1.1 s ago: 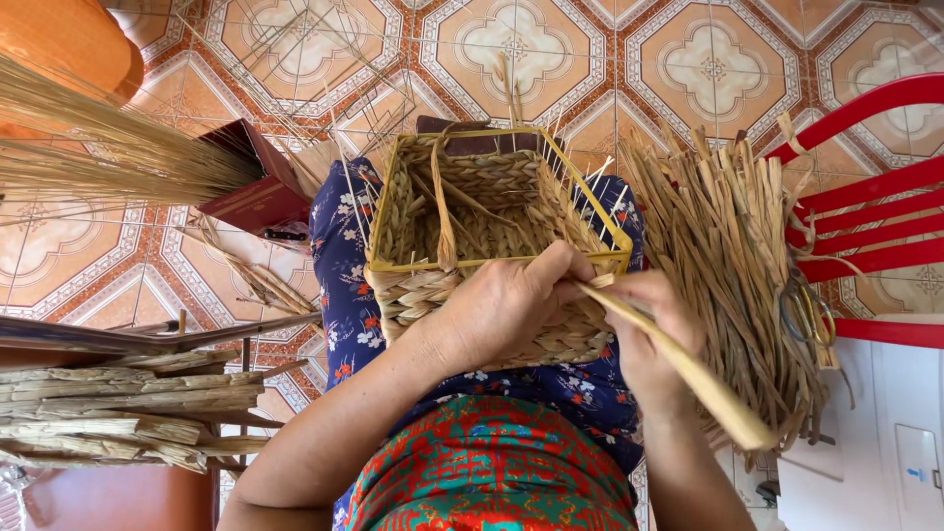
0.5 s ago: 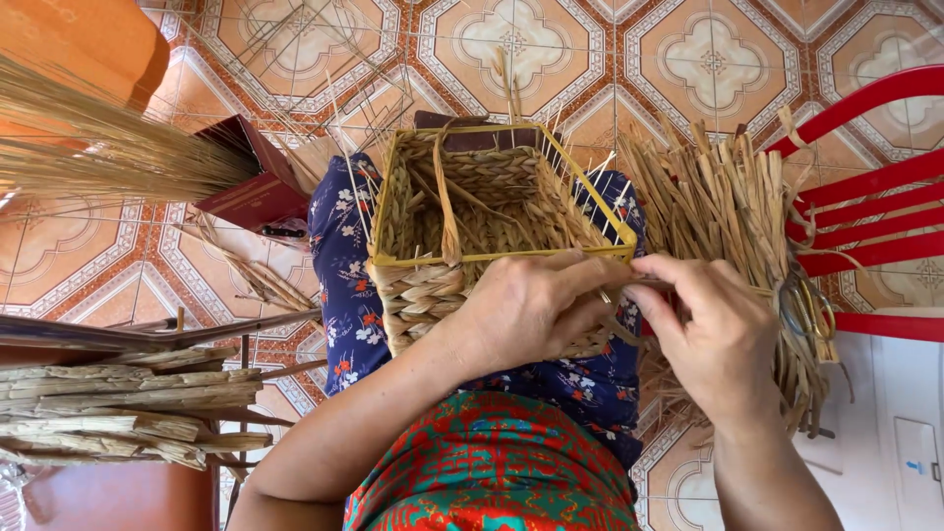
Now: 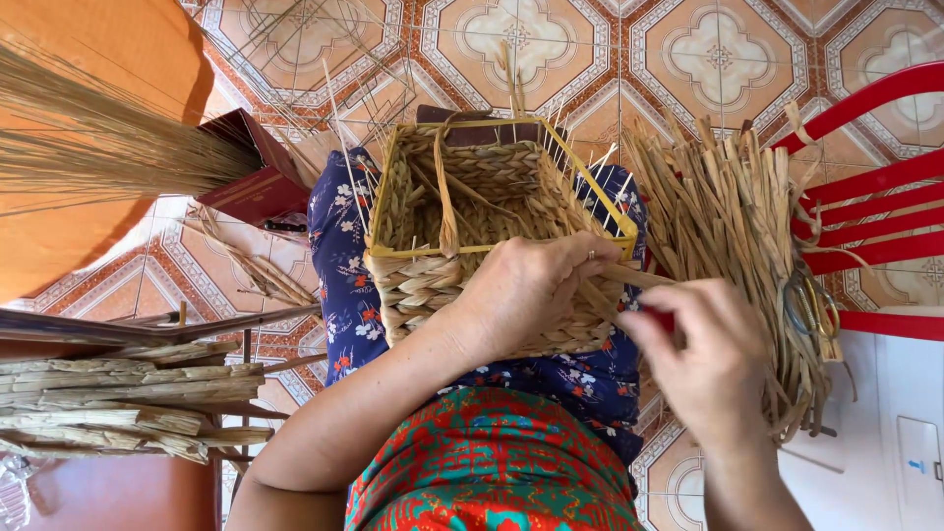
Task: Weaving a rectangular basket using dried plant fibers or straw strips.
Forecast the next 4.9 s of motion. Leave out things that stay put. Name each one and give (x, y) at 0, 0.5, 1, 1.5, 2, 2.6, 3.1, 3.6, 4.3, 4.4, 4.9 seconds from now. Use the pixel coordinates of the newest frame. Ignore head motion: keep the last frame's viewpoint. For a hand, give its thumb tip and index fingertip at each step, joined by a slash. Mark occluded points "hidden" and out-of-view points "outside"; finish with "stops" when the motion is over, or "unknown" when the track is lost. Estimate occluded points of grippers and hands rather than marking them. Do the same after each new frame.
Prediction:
long thin dried fiber strip: (649, 280) (679, 268) (436, 198) (426, 195) (500, 222) (681, 260) (726, 264) (719, 262) (700, 243) (700, 243) (704, 218)
short wide dried fiber strip: (602, 301) (650, 333) (629, 336) (653, 334) (658, 325) (655, 317) (655, 317) (655, 317) (655, 317) (661, 321) (671, 261)
left hand: (598, 272)/(608, 253) (620, 304)/(618, 274) (609, 334)/(591, 304) (609, 317)/(599, 291) (588, 293)/(594, 254) (533, 299)/(536, 279) (554, 276)/(541, 260) (559, 278)/(532, 289) (555, 292)/(552, 271) (580, 281)/(571, 258) (604, 258)/(606, 240)
right hand: (621, 310)/(645, 294) (691, 272)/(707, 255) (639, 272)/(623, 257) (628, 252)/(635, 235) (685, 254)/(684, 236) (719, 239)/(704, 231) (738, 262)/(736, 257) (728, 258)/(715, 255) (714, 292)/(659, 282) (671, 313)/(640, 278) (655, 281)/(646, 251)

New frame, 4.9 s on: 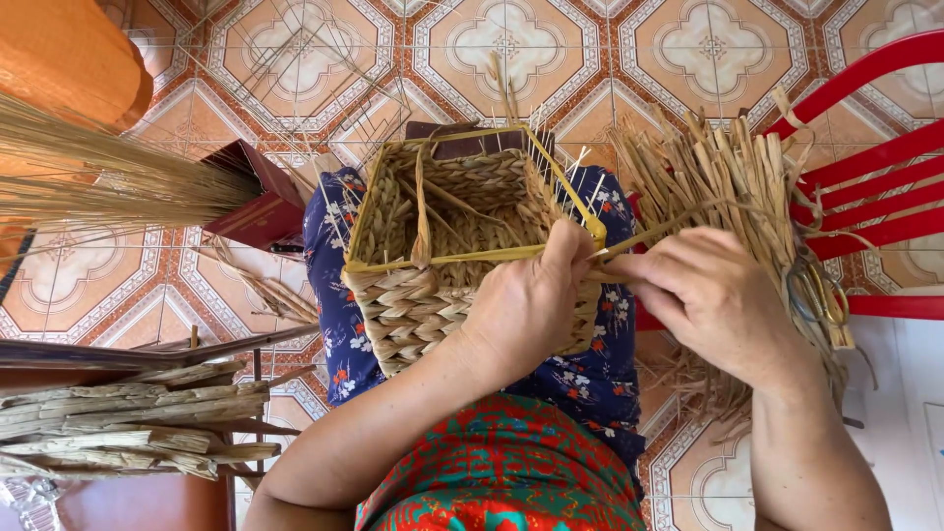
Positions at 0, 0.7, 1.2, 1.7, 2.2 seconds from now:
rectangular woven basket with yellow frame: (472, 245) (412, 241) (443, 269) (474, 218) (448, 204)
long thin dried fiber strip: (681, 218) (607, 169) (581, 230) (462, 318) (462, 317)
short wide dried fiber strip: (619, 274) (543, 159) (365, 146) (298, 197) (299, 197)
left hand: (577, 267)/(576, 249) (537, 192)/(535, 156) (342, 207)/(294, 115) (329, 228)/(324, 204) (337, 218)/(332, 207)
right hand: (633, 286)/(621, 257) (603, 248)/(610, 236) (600, 178)/(584, 182) (630, 180)/(622, 165) (422, 226)/(404, 207)

